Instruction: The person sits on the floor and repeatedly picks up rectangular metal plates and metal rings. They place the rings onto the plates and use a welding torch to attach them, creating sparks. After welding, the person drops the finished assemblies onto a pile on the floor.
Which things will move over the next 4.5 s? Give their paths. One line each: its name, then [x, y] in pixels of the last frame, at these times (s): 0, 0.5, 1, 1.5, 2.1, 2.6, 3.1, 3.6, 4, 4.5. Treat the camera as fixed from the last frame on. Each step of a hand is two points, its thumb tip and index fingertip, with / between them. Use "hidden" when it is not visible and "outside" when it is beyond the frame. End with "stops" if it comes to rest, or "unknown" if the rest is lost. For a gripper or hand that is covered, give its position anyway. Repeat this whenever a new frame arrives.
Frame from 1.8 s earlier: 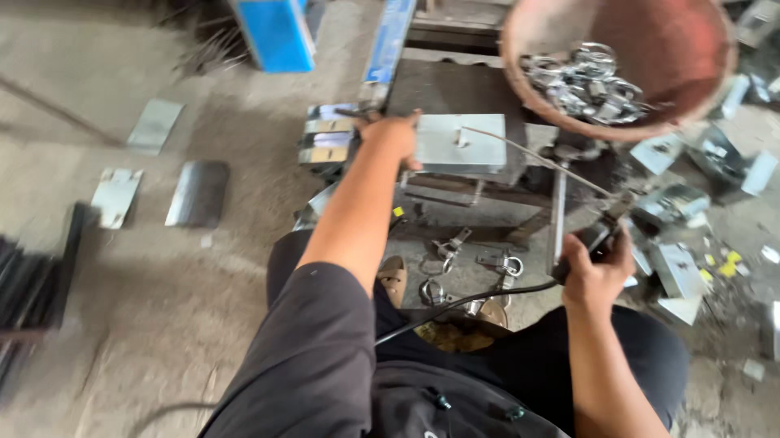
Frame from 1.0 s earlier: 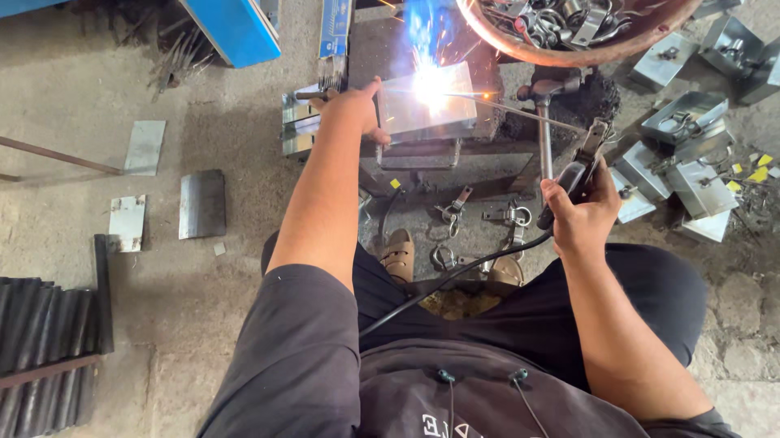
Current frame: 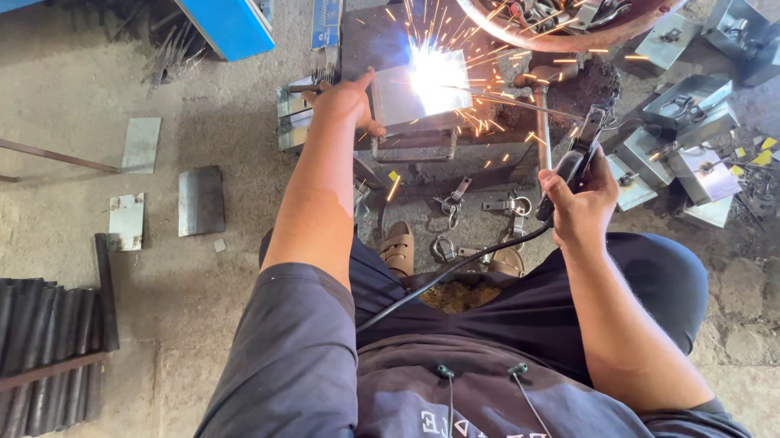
welding electrode holder: [575, 163] [599, 164] [398, 247] [376, 221] [366, 216] [358, 217] [359, 215] [371, 214] [425, 190] outside
left hand: [383, 138]/[368, 67] [398, 143]/[383, 72] [486, 233]/[490, 200] [494, 231]/[499, 200] [497, 230]/[503, 200] [501, 229]/[508, 200] [498, 230]/[506, 201] [495, 232]/[503, 205] [481, 235]/[491, 199] [403, 131]/[372, 57]
right hand: [545, 172]/[568, 146] [581, 182]/[620, 148] [407, 262]/[408, 219] [387, 238]/[387, 196] [381, 237]/[377, 194] [376, 235]/[371, 193] [378, 236]/[372, 196] [384, 232]/[381, 190] [439, 201]/[461, 174] outside

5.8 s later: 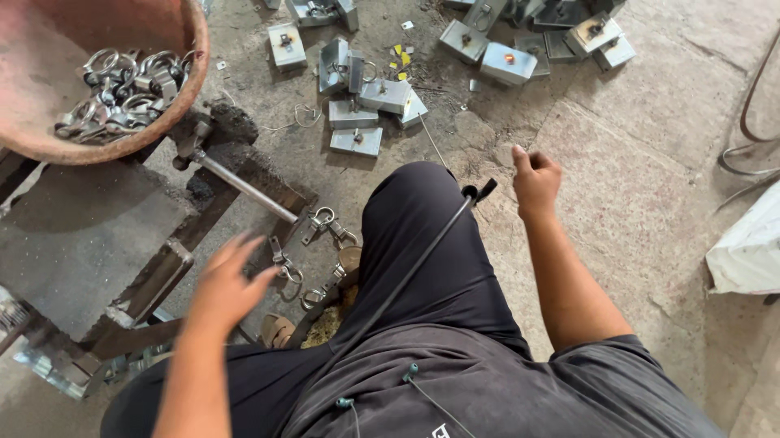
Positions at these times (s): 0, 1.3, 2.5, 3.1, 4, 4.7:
rectangular metal tray plate: hidden [134, 397] [134, 253] [90, 251] [90, 251] [110, 261]
ball-peen hammer: [229, 178] [229, 178] [229, 178] [229, 178] [229, 149] [228, 153]
left hand: [275, 277]/[256, 243] [166, 383]/[158, 371] [186, 294]/[187, 273] [124, 85]/[98, 93] [101, 221]/[104, 222] [117, 231]/[102, 226]
right hand: [514, 148]/[515, 167] [257, 216]/[265, 210] [230, 239]/[229, 231] [223, 237]/[220, 218] [267, 181]/[259, 149] [268, 175]/[255, 153]

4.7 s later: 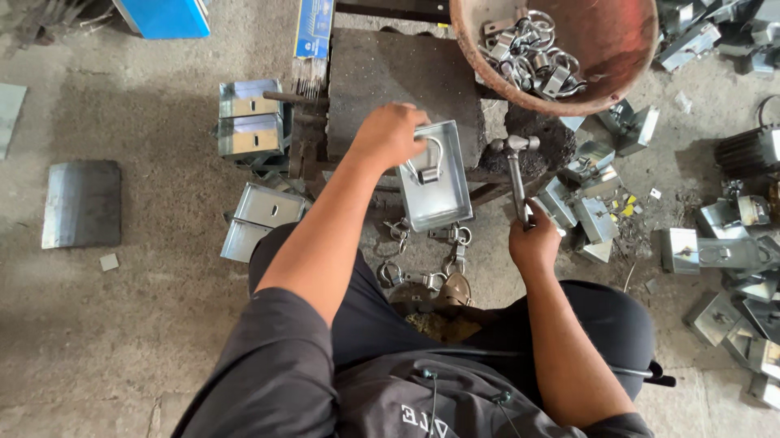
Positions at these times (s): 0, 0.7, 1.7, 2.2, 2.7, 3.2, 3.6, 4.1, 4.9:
welding electrode holder: [658, 375] [658, 375] [720, 320] [576, 252] [561, 253] [556, 250] [555, 246] [546, 249] [570, 248]
rectangular metal tray plate: [434, 176] [426, 149] [435, 140] [443, 136] [448, 138] [449, 139] stops
metal ring with tab: [425, 161] [418, 146] [426, 122] [423, 122] [425, 126] [426, 126] hidden hidden [434, 129]
ball-peen hammer: [517, 176] [552, 190] stops
left hand: [424, 141]/[424, 128] [422, 160]/[418, 139] [422, 117]/[422, 112] [421, 118]/[417, 114] [421, 121]/[418, 116] [422, 122]/[418, 117] [417, 123]/[420, 118] [418, 121]/[418, 117] [426, 117]/[421, 113]
right hand: [517, 220]/[529, 198] [560, 229]/[581, 208] [748, 311]/[740, 298] [530, 250]/[564, 229] [512, 248]/[542, 239] [509, 249]/[539, 241] [507, 250]/[539, 242] [501, 251]/[534, 242] [523, 242]/[555, 235]

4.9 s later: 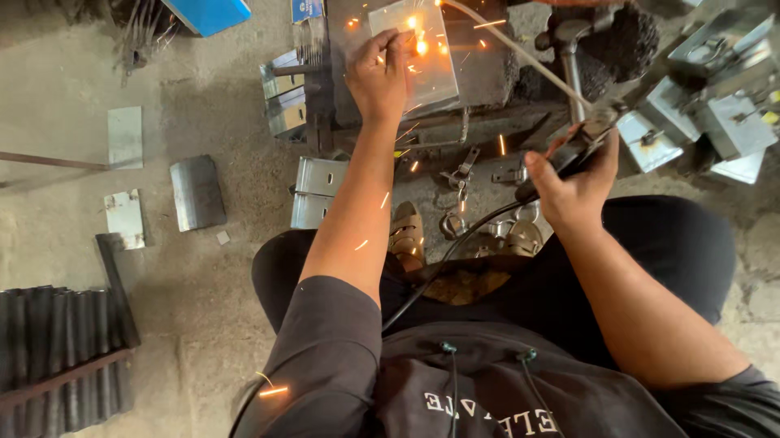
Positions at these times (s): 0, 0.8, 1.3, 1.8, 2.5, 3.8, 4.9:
welding electrode holder: [570, 151] [579, 238] [611, 221] [605, 170] [571, 149] [582, 174] [247, 235]
rectangular metal tray plate: [416, 55] [367, 93] [387, 81] [408, 81] [406, 69] [411, 80] [329, 92]
metal ring with tab: [414, 46] [365, 70] [390, 49] [404, 70] hidden [408, 66] hidden
left hand: [399, 37]/[395, 33] [403, 98]/[349, 93] [352, 117]/[416, 102] [363, 131]/[346, 47] [362, 124]/[346, 42] [372, 123]/[350, 33] [464, 149]/[491, 138]
right hand: [533, 153]/[574, 136] [585, 130]/[600, 114] [601, 117]/[626, 107] [547, 130]/[584, 95] [525, 140]/[554, 106] [548, 131]/[577, 97] [374, 214]/[363, 170]

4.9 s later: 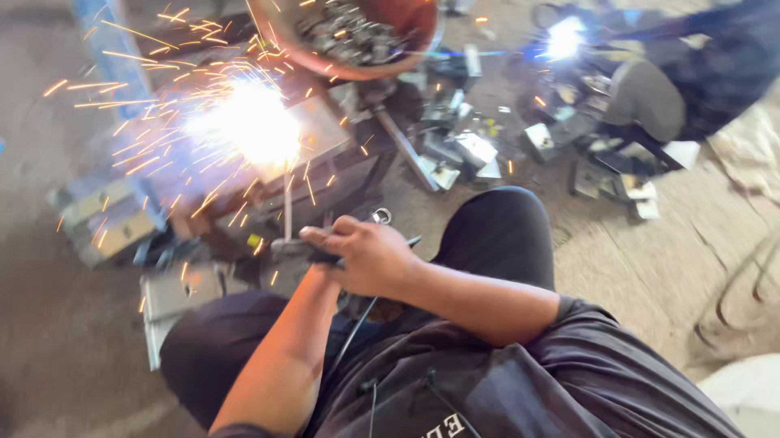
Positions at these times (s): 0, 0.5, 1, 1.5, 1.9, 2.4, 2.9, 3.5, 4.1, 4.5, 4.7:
welding electrode holder: [311, 249] [313, 256] [305, 264] [306, 275] [324, 253] [559, 238] [564, 258] stops
rectangular metal tray plate: [292, 136] [292, 136] [292, 136] [292, 136] [292, 136] [312, 148] [263, 150] [594, 166] [578, 229] stops
rectangular metal tray plate: [165, 338] [165, 338] [165, 338] [165, 338] [165, 338] [165, 338] [165, 338] [165, 338] [165, 338] [165, 338] [190, 345]
metal ring with tab: hidden hidden hidden [299, 154] [299, 151] [300, 148] [251, 143] [600, 168] [579, 226] stops
left hand: [353, 223]/[370, 212] [343, 229]/[355, 207] [399, 249]/[398, 229] [400, 240]/[404, 234] [403, 267]/[398, 245] [283, 197]/[235, 132] [260, 188]/[261, 125] [555, 204]/[576, 149] [249, 265]/[227, 242] [227, 344]/[215, 347] [247, 344]/[235, 348]
right hand: [326, 271]/[307, 233] [335, 269]/[327, 228] [336, 272]/[326, 232] [339, 277]/[326, 241] [352, 262]/[347, 221] [568, 220]/[553, 225] [598, 267]/[597, 270] [625, 260]/[617, 253] [487, 118]/[468, 106] [365, 179]/[359, 173] [369, 238]/[358, 227]

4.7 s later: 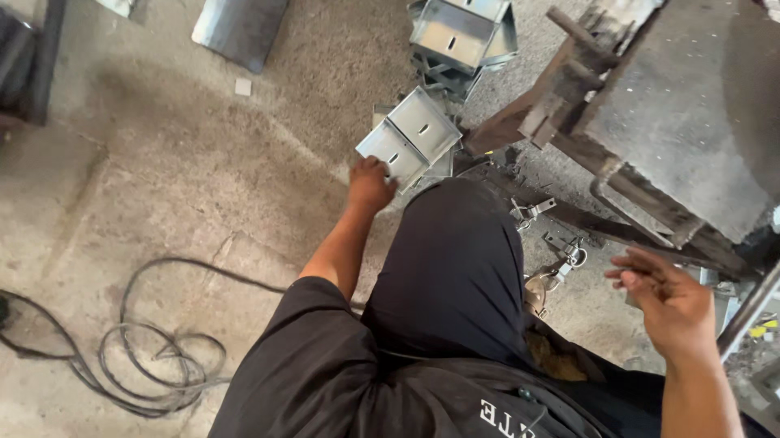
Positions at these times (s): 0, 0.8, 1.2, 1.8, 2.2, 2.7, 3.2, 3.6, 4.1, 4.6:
rectangular metal tray plate: [392, 156] [402, 138] [658, 157] [754, 193] [679, 209] [679, 209] [679, 209] [679, 209] [679, 209] [711, 175]
metal ring with tab: hidden hidden hidden hidden hidden outside [702, 142] [688, 151] [700, 153] [694, 128]
ball-peen hammer: [743, 319] [743, 319] [743, 319] [743, 319] [743, 319] [743, 319] [764, 235] [755, 235] [751, 247] [745, 264]
left hand: [397, 184]/[386, 175] [378, 137]/[378, 135] [553, 143]/[546, 137] [710, 263]/[721, 234] outside outside [740, 120]/[733, 119] [725, 124]/[721, 110] [728, 130]/[742, 110] [718, 103]/[728, 89]
right hand: [630, 272]/[630, 248] [657, 273]/[665, 253] [727, 282]/[737, 267] [672, 269]/[677, 254] [684, 288]/[702, 267] [724, 293]/[731, 276] [697, 260]/[747, 253] [699, 268]/[724, 252] outside [688, 325]/[720, 308]

